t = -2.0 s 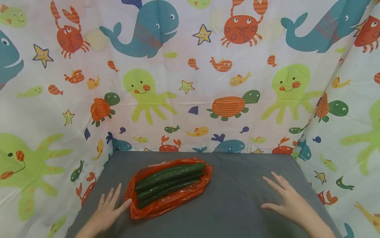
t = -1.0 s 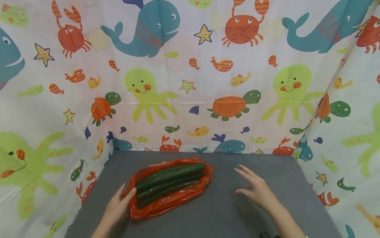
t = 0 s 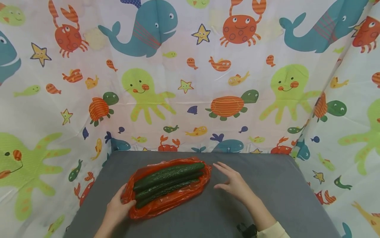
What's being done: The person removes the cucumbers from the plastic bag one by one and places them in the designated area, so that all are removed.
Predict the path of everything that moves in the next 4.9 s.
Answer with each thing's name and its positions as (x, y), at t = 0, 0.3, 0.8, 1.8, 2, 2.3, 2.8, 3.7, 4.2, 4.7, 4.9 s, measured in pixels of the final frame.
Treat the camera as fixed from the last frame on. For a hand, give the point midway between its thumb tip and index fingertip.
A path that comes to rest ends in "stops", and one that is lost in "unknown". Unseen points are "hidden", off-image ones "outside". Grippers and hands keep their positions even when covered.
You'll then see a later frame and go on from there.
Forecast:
dark green cucumber: (171, 172) (171, 172) (171, 172) (171, 172) (171, 172) (171, 172) (170, 173) (173, 170) (180, 166) (189, 165) (193, 163)
right hand: (214, 175) (210, 174) (199, 170) (186, 166) (185, 167) (182, 169) (181, 170) (186, 167) (196, 163) (206, 162) (210, 161)

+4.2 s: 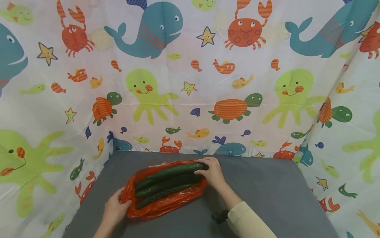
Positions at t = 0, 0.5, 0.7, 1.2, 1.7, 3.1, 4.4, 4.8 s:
dark green cucumber: (181, 169) (191, 167) (195, 166) (208, 164) (219, 160) (247, 163) (252, 166) (253, 166)
right hand: (197, 165) (207, 164) (211, 163) (223, 163) (234, 160) (261, 163) (262, 165) (260, 159)

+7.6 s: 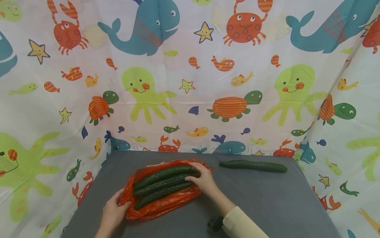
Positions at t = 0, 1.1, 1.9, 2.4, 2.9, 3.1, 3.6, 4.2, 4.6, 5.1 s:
slender dark green cucumber: (167, 181) (167, 182) (168, 181) (171, 176) (180, 172) (185, 172) (193, 170) (205, 169) (213, 169) (228, 168)
right hand: (189, 169) (182, 179) (181, 177) (188, 172) (197, 168) (201, 168) (210, 167) (221, 168) (230, 167) (241, 167)

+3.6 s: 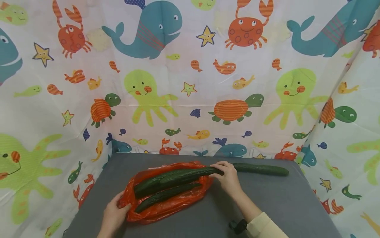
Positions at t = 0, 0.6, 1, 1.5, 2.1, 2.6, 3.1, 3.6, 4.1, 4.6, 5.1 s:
slender dark green cucumber: (194, 173) (206, 172) (215, 172) (229, 170) (244, 171) (253, 171) (254, 172) (256, 173) stops
right hand: (211, 170) (223, 171) (232, 170) (243, 170) (257, 172) (266, 173) (266, 173) (266, 175) (268, 174) (267, 169) (254, 164)

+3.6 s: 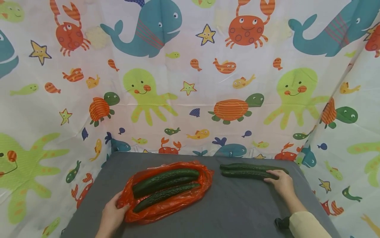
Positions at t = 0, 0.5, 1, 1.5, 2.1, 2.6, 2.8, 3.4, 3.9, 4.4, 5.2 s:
right hand: (266, 175) (267, 174) (267, 170) (253, 164) (229, 162) (213, 164) (206, 164) (187, 169) (184, 169) stops

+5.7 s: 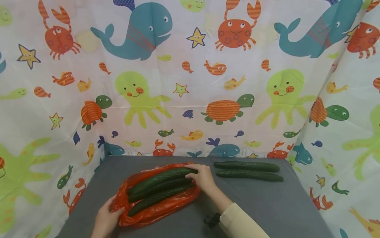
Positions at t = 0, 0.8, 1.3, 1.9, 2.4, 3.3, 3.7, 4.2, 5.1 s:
curved dark green cucumber: (170, 174) (195, 170) (213, 171) (232, 173) (243, 178) (249, 179) stops
right hand: (187, 170) (214, 168) (230, 169) (247, 173) (257, 179) (263, 181) (263, 179) (251, 169) (215, 164)

